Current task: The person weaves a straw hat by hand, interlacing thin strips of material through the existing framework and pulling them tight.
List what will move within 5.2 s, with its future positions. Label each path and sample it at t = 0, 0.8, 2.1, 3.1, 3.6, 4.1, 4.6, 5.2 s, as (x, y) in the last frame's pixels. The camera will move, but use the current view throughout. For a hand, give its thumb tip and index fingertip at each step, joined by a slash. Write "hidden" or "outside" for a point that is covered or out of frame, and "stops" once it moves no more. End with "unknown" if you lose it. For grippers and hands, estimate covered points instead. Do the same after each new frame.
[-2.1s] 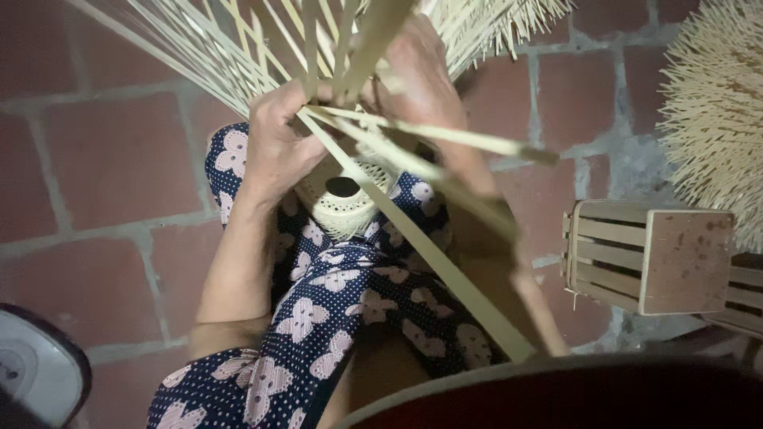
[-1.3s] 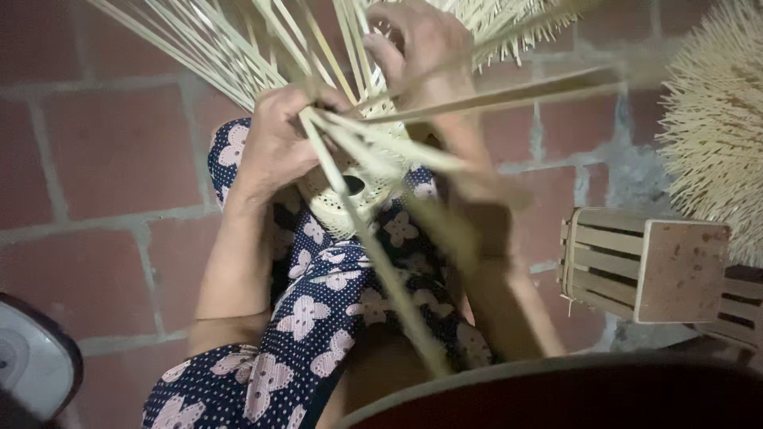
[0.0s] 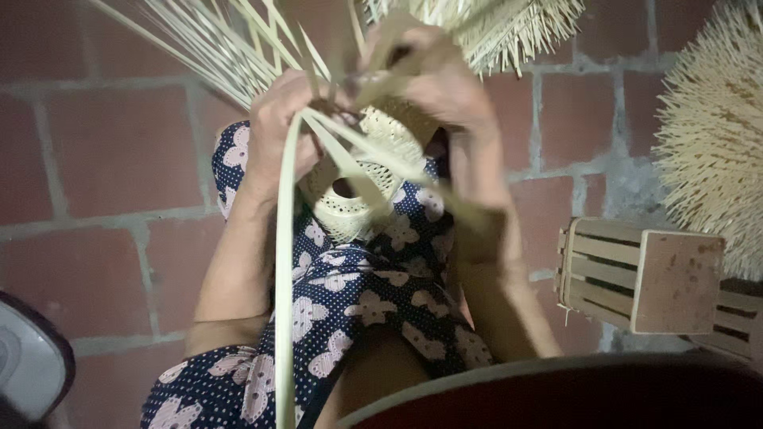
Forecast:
partly woven straw hat with long loose strips: (364, 133) (362, 133) (348, 123) (352, 126) (347, 123) (335, 120) (352, 126) (351, 126)
left hand: (363, 103)/(355, 93) (365, 132)/(356, 118) (321, 71)/(270, 33) (337, 99)/(331, 96) (316, 97)/(302, 76) (281, 97)/(266, 93) (348, 105)/(325, 77) (330, 91)/(318, 65)
right hand: (364, 91)/(368, 78) (366, 33)/(370, 22) (370, 26)/(360, 19) (344, 75)/(350, 63) (357, 11)/(361, 10) (367, 13)/(363, 3) (341, 56)/(343, 29) (380, 75)/(362, 65)

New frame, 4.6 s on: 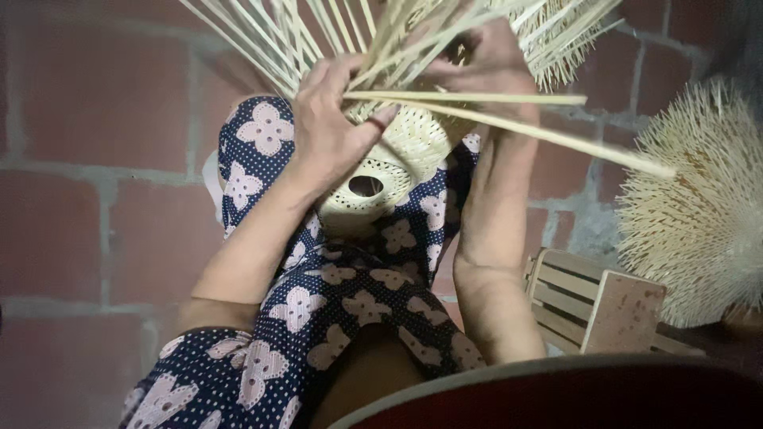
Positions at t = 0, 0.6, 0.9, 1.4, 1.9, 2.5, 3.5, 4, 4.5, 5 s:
partly woven straw hat with long loose strips: (391, 131) (391, 132) (385, 129) (380, 134) (384, 125) (377, 126) (384, 117) (403, 132) (422, 135) (377, 127)
left hand: (388, 110)/(373, 79) (375, 94)/(366, 66) (366, 117)/(358, 105) (362, 107)/(358, 99) (368, 97)/(352, 92) (354, 103)/(350, 98) (311, 81)/(295, 66) (379, 88)/(371, 79) (367, 70)/(349, 28) (343, 97)/(325, 53)
right hand: (402, 64)/(407, 39) (437, 89)/(420, 76) (387, 34)/outside (357, 73)/(363, 50) (406, 39)/(402, 23) (357, 50)/(358, 31) (394, 25)/(382, 24) (459, 77)/(464, 68) (455, 78)/(454, 54) (468, 52)/(474, 59)

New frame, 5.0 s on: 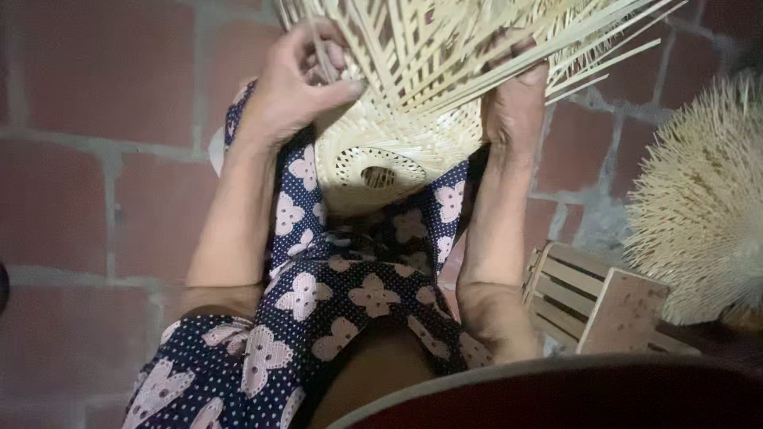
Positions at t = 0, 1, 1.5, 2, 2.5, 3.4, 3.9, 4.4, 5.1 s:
partly woven straw hat with long loose strips: (391, 119) (385, 118) (414, 122) (407, 112) (412, 122) (423, 112) (418, 112) (410, 116) (408, 111)
left hand: (357, 86)/(341, 37) (336, 51)/(357, 49) (401, 86)/(399, 26) (407, 55)/(405, 53) (430, 92)/(426, 56) (413, 93)/(417, 72) (416, 82)/(411, 78) (426, 93)/(424, 91) (410, 78)/(400, 75)
right hand: (494, 43)/(499, 50) (495, 35)/(494, 42) (483, 51)/(485, 48) (495, 49)/(486, 50) (487, 51)/(495, 46) (519, 44)/(568, 6) (485, 48)/(497, 28) (420, 49)/(452, 3) (496, 37)/(503, 23)

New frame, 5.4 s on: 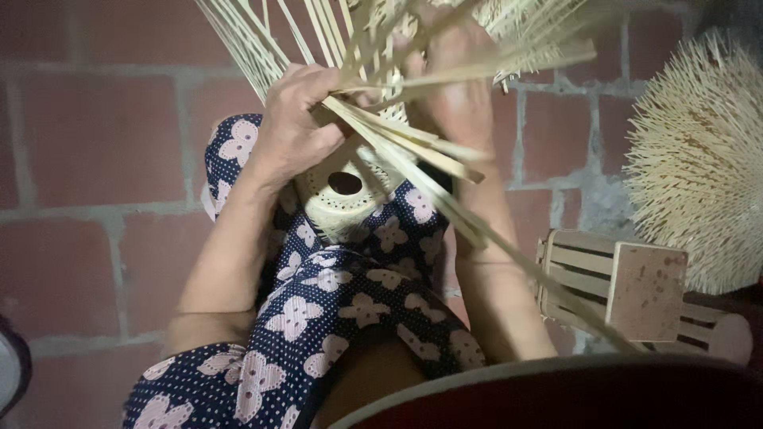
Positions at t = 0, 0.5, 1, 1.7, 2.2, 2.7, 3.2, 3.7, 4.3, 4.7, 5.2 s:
left hand: (364, 108)/(364, 99) (370, 103)/(361, 104) (365, 102)/(351, 97) (363, 105)/(354, 95) (352, 97)/(334, 95) (345, 89)/(335, 86) (349, 79)/(341, 72) (357, 83)/(340, 62) (314, 66)/(328, 78) (331, 91)/(329, 84) (336, 86)/(330, 80)
right hand: (399, 39)/(406, 16) (377, 79)/(380, 50) (423, 35)/outside (359, 70)/(358, 62) (397, 54)/(400, 26) (360, 46)/(371, 24) (394, 82)/(388, 70) (421, 116)/(406, 93) (366, 18)/(375, 6) (331, 62)/(341, 49) (362, 30)/(363, 19)

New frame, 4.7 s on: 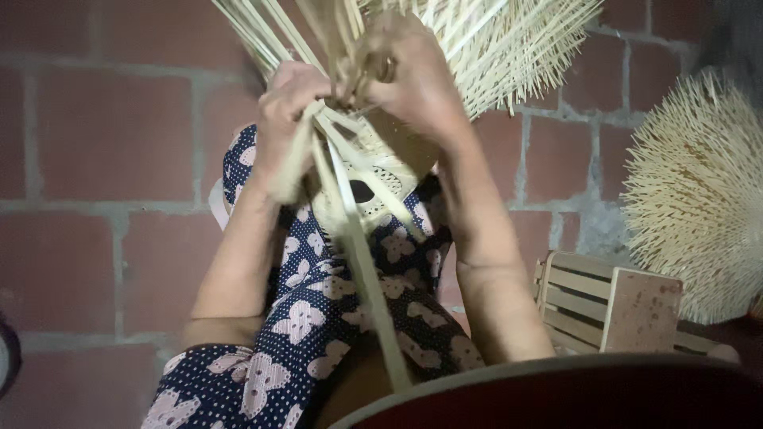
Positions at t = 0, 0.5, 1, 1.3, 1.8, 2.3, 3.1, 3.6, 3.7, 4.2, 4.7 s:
partly woven straw hat with long loose strips: (372, 137) (383, 129) (407, 138) (400, 124) (403, 140) (373, 128) (375, 128) (377, 122) (374, 122) (369, 120) (366, 124)
left hand: (349, 101)/(347, 95) (353, 97)/(347, 91) (386, 92)/(392, 80) (400, 90)/(398, 74) (378, 97)/(399, 75) (398, 102)/(395, 98) (396, 101)/(396, 92) (373, 93)/(379, 77) (370, 74)/(361, 36) (368, 85)/(347, 75) (386, 98)/(370, 94)
right hand: (349, 74)/(359, 62) (382, 46)/(383, 36) (443, 56)/(452, 24) (432, 53)/(445, 45) (440, 75)/(450, 50) (414, 76)/(418, 62) (422, 95)/(421, 76) (431, 53)/(454, 25) (428, 52)/(429, 44) (447, 46)/(441, 58) (402, 92)/(402, 59)

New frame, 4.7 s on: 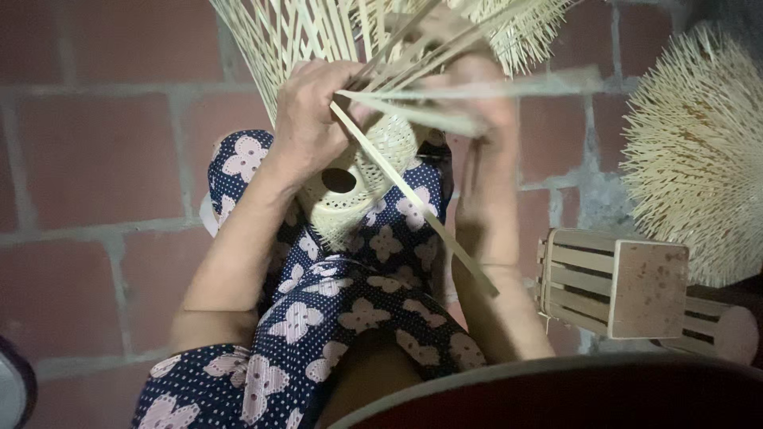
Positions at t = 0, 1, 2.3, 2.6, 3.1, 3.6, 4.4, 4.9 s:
left hand: (381, 100)/(365, 98) (377, 102)/(362, 90) (372, 83)/(353, 69) (364, 93)/(351, 68) (349, 76)/(337, 67) (311, 62)/(303, 53) (347, 96)/(333, 87) (376, 92)/(365, 74)
right hand: (398, 93)/(395, 60) (406, 38)/(410, 19) (469, 99)/(423, 82) (431, 99)/(421, 84) (408, 27)/(414, 17) (425, 34)/(437, 8) (437, 50)/(443, 34) (438, 56)/(437, 57)

